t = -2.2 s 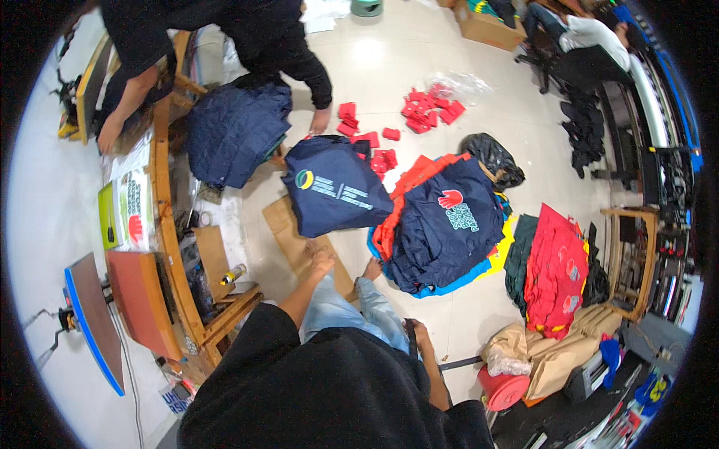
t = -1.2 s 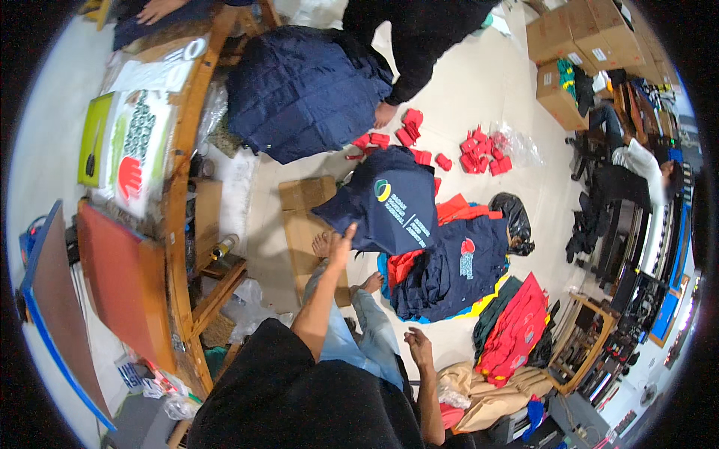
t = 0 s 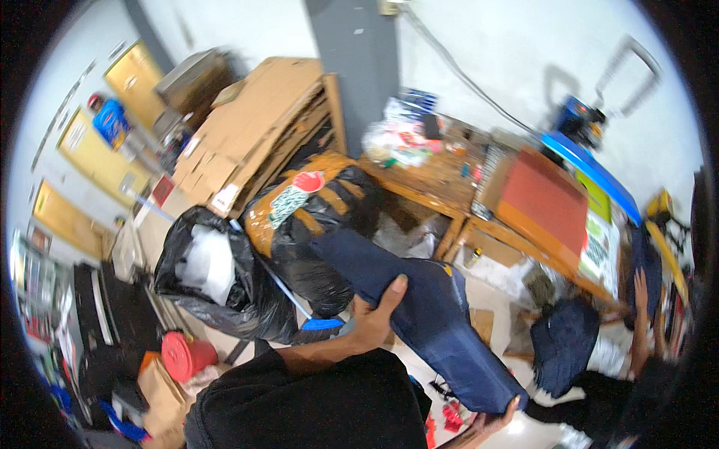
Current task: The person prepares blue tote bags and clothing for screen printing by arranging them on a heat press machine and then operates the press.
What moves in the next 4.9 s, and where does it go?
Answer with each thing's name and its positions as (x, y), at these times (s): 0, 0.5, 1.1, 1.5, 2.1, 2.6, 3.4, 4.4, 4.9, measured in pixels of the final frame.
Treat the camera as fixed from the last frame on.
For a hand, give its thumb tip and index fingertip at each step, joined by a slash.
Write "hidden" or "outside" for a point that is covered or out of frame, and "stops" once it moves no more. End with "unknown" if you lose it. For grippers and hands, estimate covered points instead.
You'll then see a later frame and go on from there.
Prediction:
navy tote bag with logo: (427, 314) (271, 115) (281, 186) (287, 194) (198, 118) (197, 113) (265, 178) (357, 220) (503, 317)
left hand: (398, 280)/(407, 275) (239, 93)/(245, 94) (237, 213)/(236, 213) (237, 216)/(240, 217) (164, 134)/(167, 130) (147, 121)/(148, 118) (244, 239)/(244, 239) (283, 201)/(290, 203) (460, 255)/(453, 261)
right hand: (517, 398)/(514, 380) (427, 132)/(434, 131) (340, 229)/(343, 233) (347, 228)/(353, 231) (362, 59)/(366, 66) (288, 29)/(288, 35) (335, 161)/(343, 163) (471, 280)/(469, 279) (583, 343)/(573, 339)

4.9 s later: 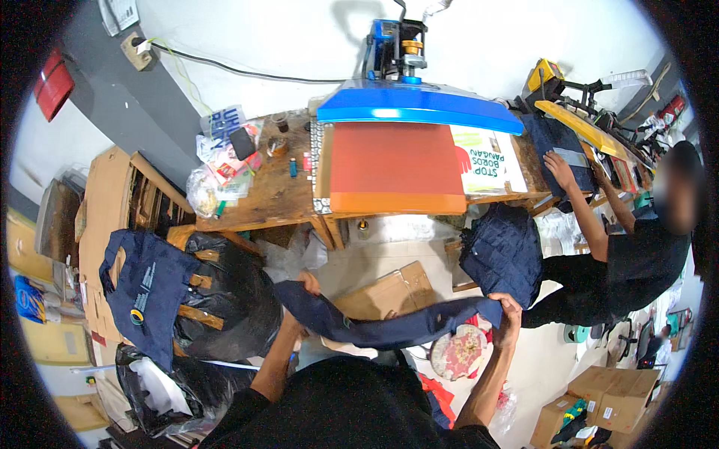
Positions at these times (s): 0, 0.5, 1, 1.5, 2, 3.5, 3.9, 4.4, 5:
navy tote bag with logo: (388, 329) (402, 205) (388, 176) (389, 172) (387, 170) (391, 175) (388, 184) stops
clear transfer film with red hand design: (481, 161) (481, 161) (481, 161) (481, 161) (481, 161) (481, 161) (481, 161) (482, 162) (390, 150)
left hand: (311, 287)/(309, 293) (307, 173)/(296, 166) (327, 138)/(315, 140) (322, 141)/(318, 147) (318, 155)/(321, 167) (313, 180)/(312, 185) (295, 224)/(292, 224) (330, 290)/(322, 287) (327, 233)/(316, 215)
right hand: (505, 302)/(491, 299) (513, 179)/(505, 181) (462, 152)/(460, 158) (470, 157)/(474, 163) (470, 174)/(468, 180) (476, 191)/(475, 193) (469, 178)/(465, 163) (470, 175)/(470, 163) (370, 173)/(390, 157)

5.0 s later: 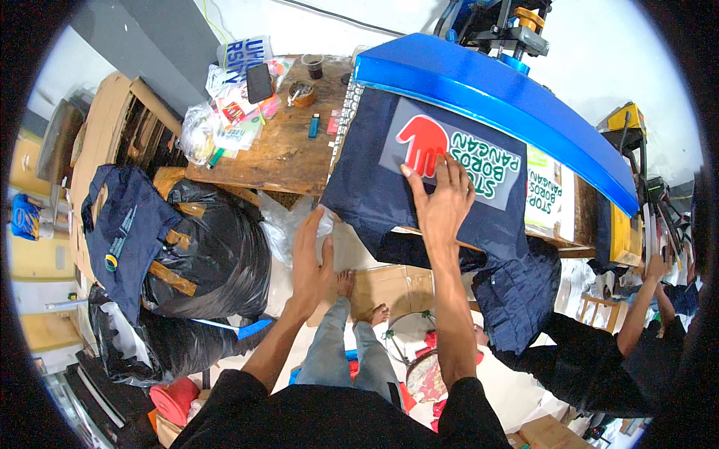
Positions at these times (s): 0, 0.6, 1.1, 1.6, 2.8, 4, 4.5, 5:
navy tote bag with logo: (410, 193) (410, 193) (410, 193) (410, 193) (410, 193) (427, 189) (442, 200) (442, 200)
left hand: (329, 239)/(319, 210) (400, 181)/(385, 147) (397, 176)/(384, 141) (395, 174)/(385, 141) (380, 155)/(353, 122) (343, 140)/(348, 120) (402, 188)/(395, 147) (401, 190)/(396, 153)
right hand: (411, 171)/(444, 157) (476, 211)/(494, 185) (477, 216)/(493, 187) (475, 214)/(493, 186) (517, 200)/(532, 183) (536, 205)/(542, 188) (486, 213)/(499, 189) (485, 211)/(499, 187)

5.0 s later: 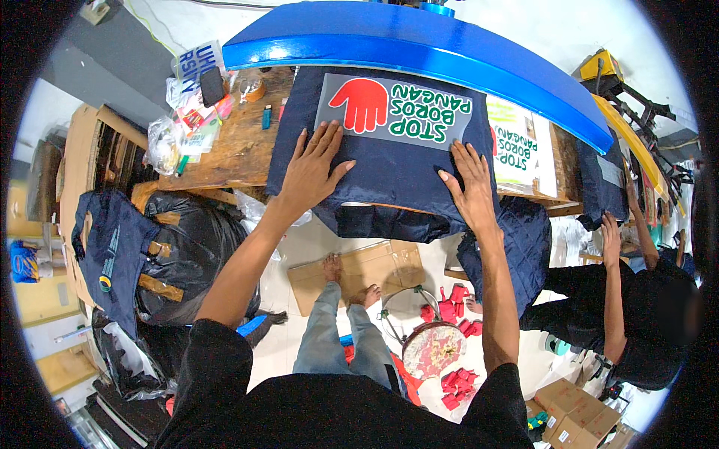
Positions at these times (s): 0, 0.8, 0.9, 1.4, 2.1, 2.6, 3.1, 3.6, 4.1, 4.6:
blue heat press lid with lever handle: (425, 47) (454, 50) (430, 55) (380, 71) (396, 80) (390, 100) (401, 113) (426, 117) (439, 89) (417, 94)
left hand: (350, 163)/(340, 128) (304, 290)/(291, 255) (294, 285)/(282, 245) (526, 172)/(551, 112) (445, 209)/(475, 167) (450, 202)/(468, 182) outside outside (455, 53)/(451, 21) (397, 186)/(398, 153)

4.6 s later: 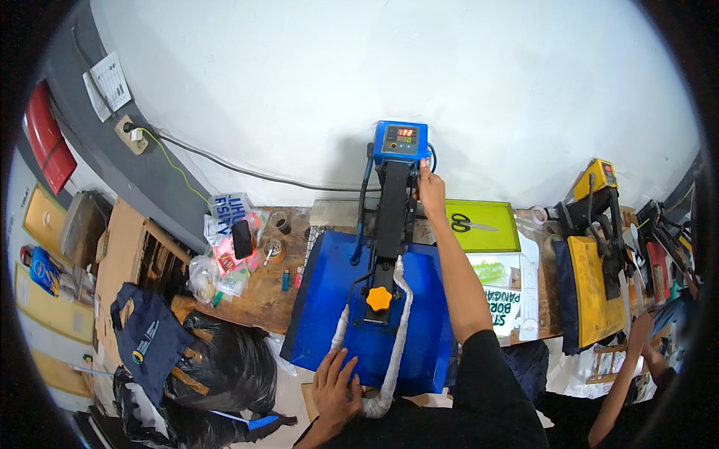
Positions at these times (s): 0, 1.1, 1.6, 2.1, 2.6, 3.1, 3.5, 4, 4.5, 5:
clear transfer film with red hand design: (382, 301) (382, 301) (382, 301) (382, 301) (382, 301) (382, 301) (382, 301) (382, 301) (379, 299) (515, 358)
blue heat press lid with lever handle: (376, 314) (372, 317) (367, 331) (360, 327) (330, 347) (350, 313) (387, 288) stops
left hand: (354, 379)/(355, 361) (354, 375)/(357, 359) (430, 303)/(411, 297) (450, 285)/(426, 284) (267, 301)/(273, 314) (246, 376)/(249, 383) (291, 389)/(295, 389) (266, 378)/(270, 382) (267, 394)/(273, 397) (312, 401)/(313, 393)
right hand: (423, 165)/(421, 179) (431, 170)/(420, 192) (329, 407)/(347, 390) (336, 411)/(354, 397) (325, 418)/(366, 413) (284, 271)/(384, 247) (133, 143)/(197, 18) (309, 347)/(317, 335) (357, 315)/(363, 309) (465, 418)/(482, 412)

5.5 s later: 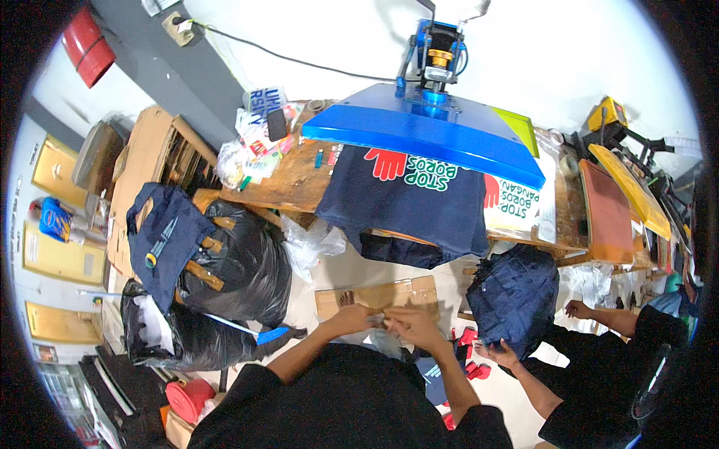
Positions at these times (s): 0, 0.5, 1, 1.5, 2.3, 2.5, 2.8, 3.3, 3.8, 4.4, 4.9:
clear transfer film with red hand design: (379, 322) (244, 325) (143, 335) hidden hidden hidden hidden hidden hidden hidden hidden
blue heat press lid with lever handle: (427, 131) (427, 131) (427, 131) (427, 131) (413, 165) (419, 167) (420, 176) (419, 177) (416, 182) (419, 178) (426, 172)
left hand: (377, 327)/(377, 316) (242, 320)/(240, 315) (151, 357)/(150, 358) (202, 312)/(191, 322) (426, 196)/(434, 145) (431, 207)/(442, 177) (411, 226)/(424, 195) (409, 202)/(419, 181) (480, 145)/(483, 135) (486, 143)/(452, 154) (470, 97)/(469, 101)
right hand: (390, 324)/(388, 315) (364, 195)/(386, 168) (290, 270)/(295, 249) (231, 164)/(231, 123) (381, 236)/(401, 218) (384, 249)/(390, 230) (378, 259)/(378, 242) (380, 246)/(388, 243) (370, 242)/(388, 239) (370, 255)/(386, 251) (371, 247)/(390, 221)

